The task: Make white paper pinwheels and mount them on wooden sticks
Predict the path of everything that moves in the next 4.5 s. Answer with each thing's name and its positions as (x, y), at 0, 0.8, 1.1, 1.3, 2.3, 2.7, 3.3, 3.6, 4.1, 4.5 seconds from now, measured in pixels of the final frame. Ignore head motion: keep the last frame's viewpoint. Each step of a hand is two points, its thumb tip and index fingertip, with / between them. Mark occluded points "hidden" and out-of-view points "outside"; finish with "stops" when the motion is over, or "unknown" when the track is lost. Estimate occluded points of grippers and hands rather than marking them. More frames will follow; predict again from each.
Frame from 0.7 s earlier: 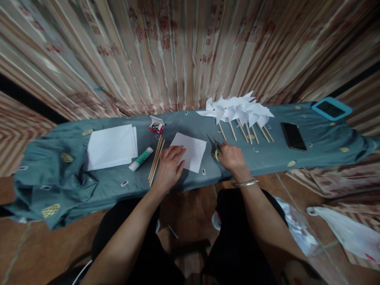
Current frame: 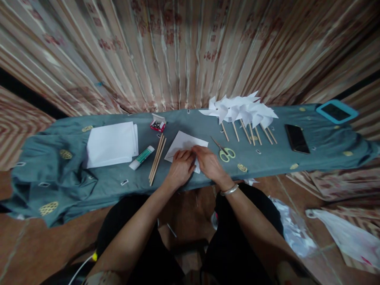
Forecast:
green and white glue stick: (143, 157) (143, 157) (143, 157) (144, 156) (200, 150) (210, 144) (202, 144) (198, 143) (194, 143) (194, 143)
white glue stick cap: (134, 165) (134, 165) (134, 165) (140, 165) (169, 167) (157, 161) (145, 155) stops
left hand: (194, 165)/(196, 157) (194, 167)/(195, 156) (169, 155)/(169, 144) (146, 161)/(142, 152) (177, 167)/(178, 159) (147, 156)/(152, 145) (193, 174)/(194, 158) stops
right hand: (199, 155)/(191, 149) (208, 150)/(203, 144) (203, 150)/(201, 142) (200, 149)/(198, 141) (203, 145)/(199, 150) (209, 143)/(209, 145) unknown

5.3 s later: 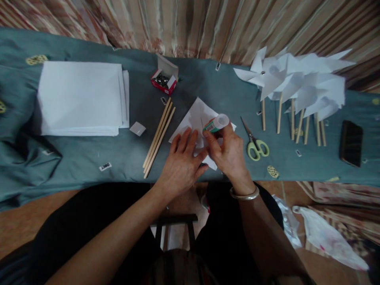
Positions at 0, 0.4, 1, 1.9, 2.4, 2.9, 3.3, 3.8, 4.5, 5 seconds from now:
white paper pinwheel sheet: (201, 131) (201, 132) (200, 132) (201, 132) (203, 135) (209, 146) (209, 146) (209, 146) (209, 146) (208, 141)
green and white glue stick: (214, 125) (217, 127) (220, 126) (217, 124) (238, 126) (240, 135) (209, 149) (203, 152) (183, 154) (149, 134)
white glue stick cap: (138, 128) (138, 128) (138, 128) (138, 128) (138, 128) (136, 129) (160, 151) (172, 159) (161, 164) (132, 144)
left hand: (206, 167)/(208, 149) (206, 167)/(208, 149) (206, 167)/(208, 150) (206, 168)/(208, 150) (208, 168)/(212, 147) (139, 137)/(131, 119) (167, 157)/(165, 141) (182, 171)/(180, 150) (174, 168)/(173, 151) (151, 150)/(145, 129)
right hand: (205, 132)/(210, 129) (206, 134)/(211, 131) (210, 133)/(214, 130) (207, 131)/(211, 127) (238, 125)/(231, 126) (248, 133)/(236, 130) (224, 150)/(214, 146) (218, 157)/(210, 151) (190, 167)/(186, 155) (222, 167)/(213, 153)

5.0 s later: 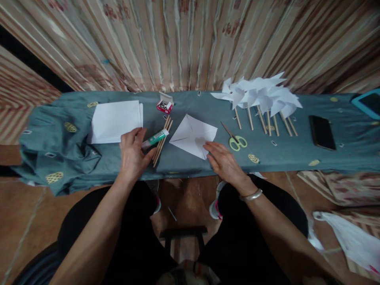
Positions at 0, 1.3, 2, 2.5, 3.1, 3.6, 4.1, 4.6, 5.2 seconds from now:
white paper pinwheel sheet: (194, 136) (193, 129) (192, 129) (192, 129) (192, 129) (197, 135) stops
green and white glue stick: (156, 139) (152, 129) stops
white glue stick cap: (145, 145) (141, 135) stops
left hand: (158, 148)/(154, 134) (191, 147)/(194, 142) (191, 147)/(194, 145) (191, 148)/(194, 146) (193, 149)/(194, 147) (187, 148)/(191, 145) (200, 161)/(201, 154) (197, 157)/(198, 155) (198, 158)/(199, 155)
right hand: (209, 155)/(201, 147) (197, 142)/(196, 143) (197, 142)/(197, 143) (198, 142)/(193, 138) (204, 138)/(195, 131) (215, 133)/(212, 128) (218, 143)/(214, 140) (213, 146)/(207, 142) (204, 146)/(204, 147)

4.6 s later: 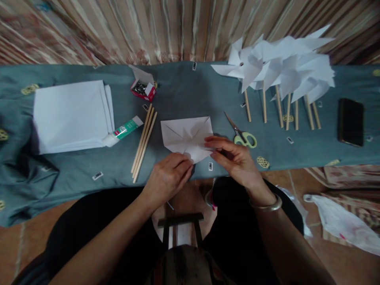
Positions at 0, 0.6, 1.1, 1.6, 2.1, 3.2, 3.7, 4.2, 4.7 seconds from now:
white paper pinwheel sheet: (189, 139) (189, 141) (189, 140) (189, 141) (188, 141) (194, 141) (194, 146) stops
left hand: (191, 168)/(192, 164) (192, 169)/(193, 164) (192, 170)/(199, 160) (192, 169)/(198, 161) (192, 169)/(197, 161) (188, 169)/(197, 158) (179, 163)/(189, 156) (193, 169)/(196, 167) (185, 172)/(189, 168)
right hand: (212, 153)/(205, 148) (200, 153)/(200, 153) (200, 150)/(199, 152) (199, 150)/(199, 151) (197, 151)/(188, 148) (215, 131)/(207, 119) (224, 150)/(219, 139) (225, 154)/(209, 145) (212, 169)/(208, 162)

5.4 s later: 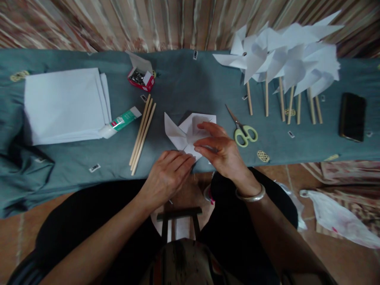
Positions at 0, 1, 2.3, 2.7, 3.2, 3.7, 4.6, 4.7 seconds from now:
left hand: (191, 167)/(196, 160) (193, 169)/(200, 162) (192, 168)/(199, 159) (192, 168)/(198, 160) (193, 168)/(197, 162) (194, 167)/(198, 158) (175, 150)/(182, 146) (175, 149)/(183, 145)
right hand: (195, 149)/(193, 149) (199, 148)/(199, 151) (197, 145)/(195, 147) (198, 147)/(191, 143) (196, 152)/(180, 143) (215, 130)/(206, 116) (223, 144)/(219, 138) (224, 146)/(220, 140)

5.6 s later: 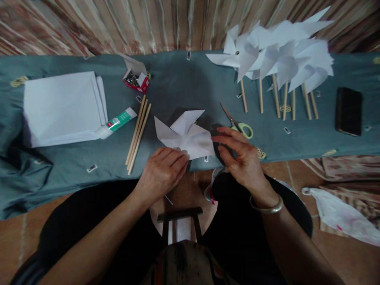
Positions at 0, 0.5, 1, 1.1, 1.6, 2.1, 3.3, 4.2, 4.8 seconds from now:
left hand: (186, 163)/(191, 159) (185, 167)/(189, 163) (186, 169)/(190, 158) (185, 169)/(191, 158) (187, 169)/(192, 160) (188, 169)/(192, 161) (188, 170)/(192, 162) (166, 150)/(172, 145) (167, 151)/(173, 146)
right hand: (219, 147)/(209, 142) (201, 156)/(199, 155) (195, 148)/(195, 151) (194, 147)/(194, 150) (193, 148)/(193, 148) (191, 149)/(194, 149) (192, 150)/(188, 147) (191, 154)/(182, 146) (194, 154)/(183, 148)

